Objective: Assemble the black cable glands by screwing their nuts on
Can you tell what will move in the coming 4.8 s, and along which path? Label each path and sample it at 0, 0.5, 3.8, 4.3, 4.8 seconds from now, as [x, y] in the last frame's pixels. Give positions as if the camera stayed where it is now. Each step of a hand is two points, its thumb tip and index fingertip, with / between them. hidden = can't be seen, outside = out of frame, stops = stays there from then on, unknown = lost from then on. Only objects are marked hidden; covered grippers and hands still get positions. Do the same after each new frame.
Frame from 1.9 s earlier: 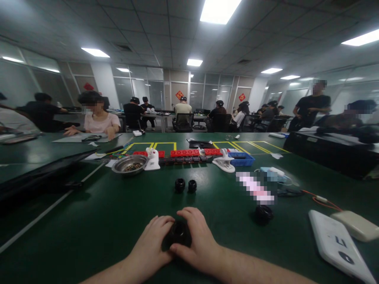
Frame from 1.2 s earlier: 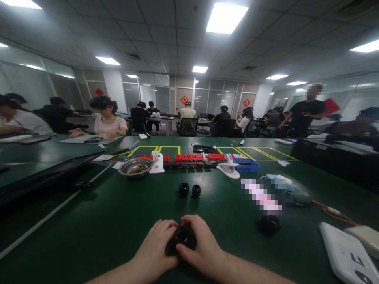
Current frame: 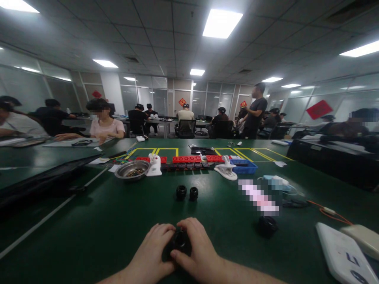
black cable gland: [268, 225] [268, 225] [83, 200] stops
left hand: [173, 261]/[180, 239] [172, 262]/[180, 240] [94, 201]/[92, 185] [108, 198]/[81, 176] [181, 267]/[179, 237]
right hand: [178, 256]/[177, 231] [180, 255]/[176, 229] [214, 265]/[206, 253] [209, 219]/[204, 210] [171, 242]/[179, 236]

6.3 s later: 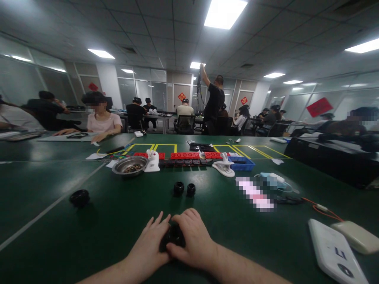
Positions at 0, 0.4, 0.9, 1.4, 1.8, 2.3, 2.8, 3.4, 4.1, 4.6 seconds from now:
right hand: [170, 250]/[170, 225] [167, 249]/[172, 223] [165, 249]/[172, 220] [167, 252]/[172, 214] [176, 249]/[169, 220] [175, 252]/[167, 221] [177, 249]/[169, 221] [175, 249]/[171, 217] stops

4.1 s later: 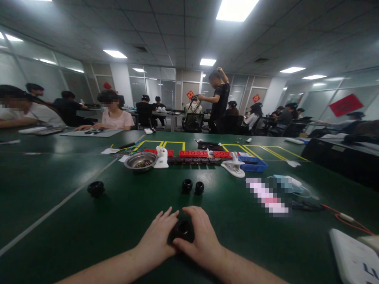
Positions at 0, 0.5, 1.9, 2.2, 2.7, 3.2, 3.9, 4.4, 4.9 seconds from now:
black cable gland: [96, 189] [96, 189] [96, 189] [96, 189] [91, 192] [93, 189] [96, 203] stops
left hand: [176, 247]/[183, 220] [178, 246]/[184, 220] [177, 247]/[184, 221] [166, 236]/[167, 204] [103, 194]/[75, 188] [101, 191]/[83, 188] [144, 238]/[143, 208] [177, 238]/[183, 222] [178, 238]/[183, 221]
right hand: [180, 241]/[183, 211] [179, 244]/[182, 211] [180, 243]/[179, 215] [179, 242]/[177, 221] [179, 240]/[176, 219] [180, 241]/[177, 220] [179, 242]/[178, 216] [184, 236]/[181, 217] [185, 238]/[179, 213]

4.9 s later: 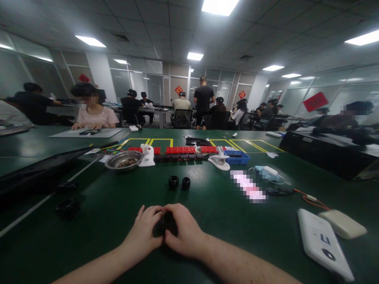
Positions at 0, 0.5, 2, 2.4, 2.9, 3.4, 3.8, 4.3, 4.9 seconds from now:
black cable gland: [167, 224] [168, 222] [168, 224] [168, 223] [169, 223] [169, 223] [148, 220] [152, 218] hidden
left hand: [163, 235]/[168, 217] [164, 234]/[169, 216] [161, 235]/[168, 216] [162, 233]/[168, 215] [165, 234]/[169, 217] [164, 236]/[168, 216] [148, 233]/[151, 212] [161, 228]/[158, 218] [101, 217]/[117, 193]
right hand: [169, 234]/[163, 210] [167, 230]/[165, 210] [167, 237]/[165, 206] [171, 234]/[164, 208] [169, 230]/[166, 210] [161, 244]/[169, 199] [165, 231]/[174, 195] [171, 222]/[176, 195] [170, 221]/[172, 200]

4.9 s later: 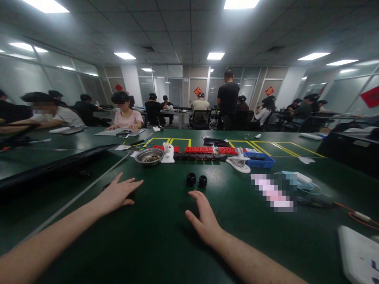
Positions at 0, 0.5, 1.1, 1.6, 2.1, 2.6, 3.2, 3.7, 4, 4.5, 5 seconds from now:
black cable gland: [191, 179] [191, 179] [191, 179] [184, 200] [184, 216] [186, 217] stops
left hand: [132, 200]/[144, 183] [147, 204]/[152, 181] [193, 185]/[185, 169] [186, 209]/[184, 190] [183, 224]/[188, 198] [184, 227]/[189, 200] [183, 228]/[189, 196] [183, 226]/[189, 196] [184, 227]/[189, 197] [187, 228]/[190, 214] [185, 227]/[190, 214]
right hand: [187, 212]/[189, 193] [188, 209]/[190, 193] [189, 213]/[188, 196] [194, 206]/[197, 188] [186, 224]/[181, 202] [185, 226]/[183, 202] [180, 226]/[186, 205] [186, 224]/[184, 207] [181, 228]/[185, 203] [183, 225]/[188, 199] [185, 225]/[186, 199]

